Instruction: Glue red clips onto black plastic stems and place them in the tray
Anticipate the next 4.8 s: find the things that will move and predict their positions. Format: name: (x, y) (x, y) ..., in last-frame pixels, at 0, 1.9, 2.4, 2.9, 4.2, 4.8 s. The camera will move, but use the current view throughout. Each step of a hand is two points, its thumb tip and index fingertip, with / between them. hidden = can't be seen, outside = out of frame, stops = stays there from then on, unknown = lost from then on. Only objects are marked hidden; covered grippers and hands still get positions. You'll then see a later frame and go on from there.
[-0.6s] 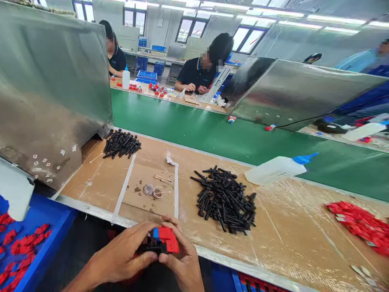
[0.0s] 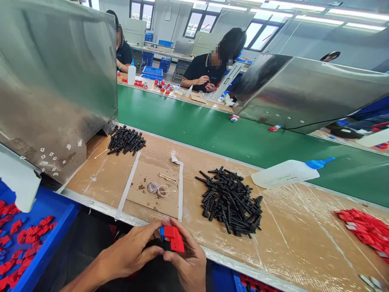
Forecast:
red and blue clip on black stem: (169, 238) outside outside outside hidden hidden
right hand: (164, 255)/(169, 221) outside outside (267, 248)/(267, 242) (178, 194)/(177, 190) (174, 191)/(172, 187)

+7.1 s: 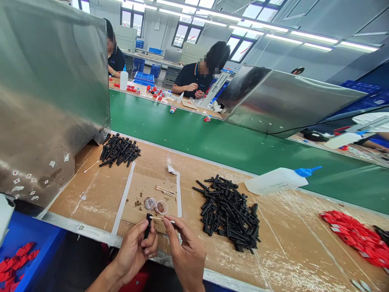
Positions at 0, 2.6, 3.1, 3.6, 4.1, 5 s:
wooden cotton swab: (162, 219) (168, 208) stops
black plastic stem: hidden hidden hidden hidden (187, 281) (156, 279)
red clip with blue joint: hidden hidden hidden (75, 274) (166, 260) (153, 250)

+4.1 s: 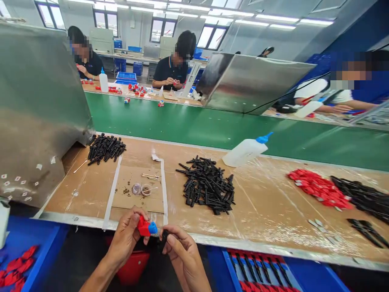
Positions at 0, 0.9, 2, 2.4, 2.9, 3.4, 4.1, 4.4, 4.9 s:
black plastic stem: (164, 238) (140, 244) (140, 243) (140, 242) (139, 247) (138, 244) (179, 252) outside outside
red clip with blue joint: (146, 227) (136, 222) (137, 239) (153, 230) (157, 244) (147, 223) (187, 240) outside outside
left hand: (139, 214)/(144, 219) (136, 221)/(144, 220) (125, 239)/(141, 223) (147, 249)/(152, 220) (147, 259)/(155, 229) (142, 234)/(152, 246) (180, 256)/(181, 243) unknown
right hand: (169, 235)/(164, 227) (142, 241)/(142, 233) (134, 252)/(145, 231) (153, 243)/(159, 225) (150, 260)/(154, 231) (159, 241)/(157, 219) (184, 250)/(187, 230) outside outside

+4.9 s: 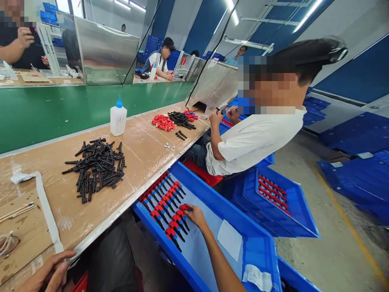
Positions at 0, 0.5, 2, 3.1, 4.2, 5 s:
wooden cotton swab: (7, 239) (7, 239) (9, 246) outside outside outside
black plastic stem: (190, 217) (186, 226) (186, 226) (186, 226) (186, 226) hidden
red clip with blue joint: (184, 209) (181, 220) stops
right hand: (183, 206)/(183, 202) (168, 183)/(169, 179) (8, 251)/(20, 234) outside/(1, 244) (4, 248)/(6, 240) outside

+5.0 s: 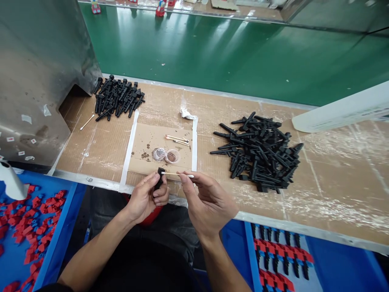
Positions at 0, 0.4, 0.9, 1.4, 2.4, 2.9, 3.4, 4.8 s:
wooden cotton swab: (177, 174) (177, 173) (177, 175) (188, 164) (180, 158) stops
black plastic stem: (159, 178) (159, 178) (159, 179) (157, 179) (161, 214) (175, 229) (169, 227) (163, 209)
left hand: (160, 173)/(166, 184) (160, 173)/(166, 183) (160, 173)/(165, 183) (159, 173)/(163, 183) (162, 204)/(164, 223) (72, 200)/(73, 212) unknown
right hand: (182, 178)/(185, 175) (182, 178)/(185, 173) (181, 179)/(183, 176) (195, 167)/(198, 163) (172, 204)/(165, 192) (181, 223)/(172, 210) (177, 218)/(171, 206) (173, 202)/(170, 192)

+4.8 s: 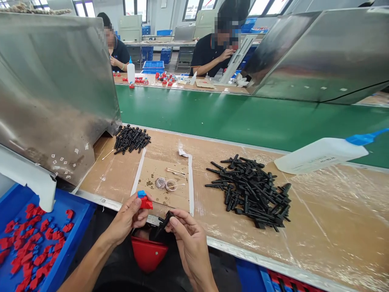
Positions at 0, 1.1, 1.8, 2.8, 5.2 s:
black plastic stem: (163, 225) (159, 227) (155, 245) (167, 232) outside
red clip with blue joint: (145, 201) (156, 209) (166, 225) (181, 231) outside
left hand: (140, 197)/(151, 200) (155, 212)/(157, 200) (161, 229)/(156, 214) (175, 241)/(185, 227) (202, 235)/(204, 231)
right hand: (171, 218)/(170, 212) (163, 220)/(166, 216) (165, 244)/(164, 214) (180, 247)/(185, 223) outside

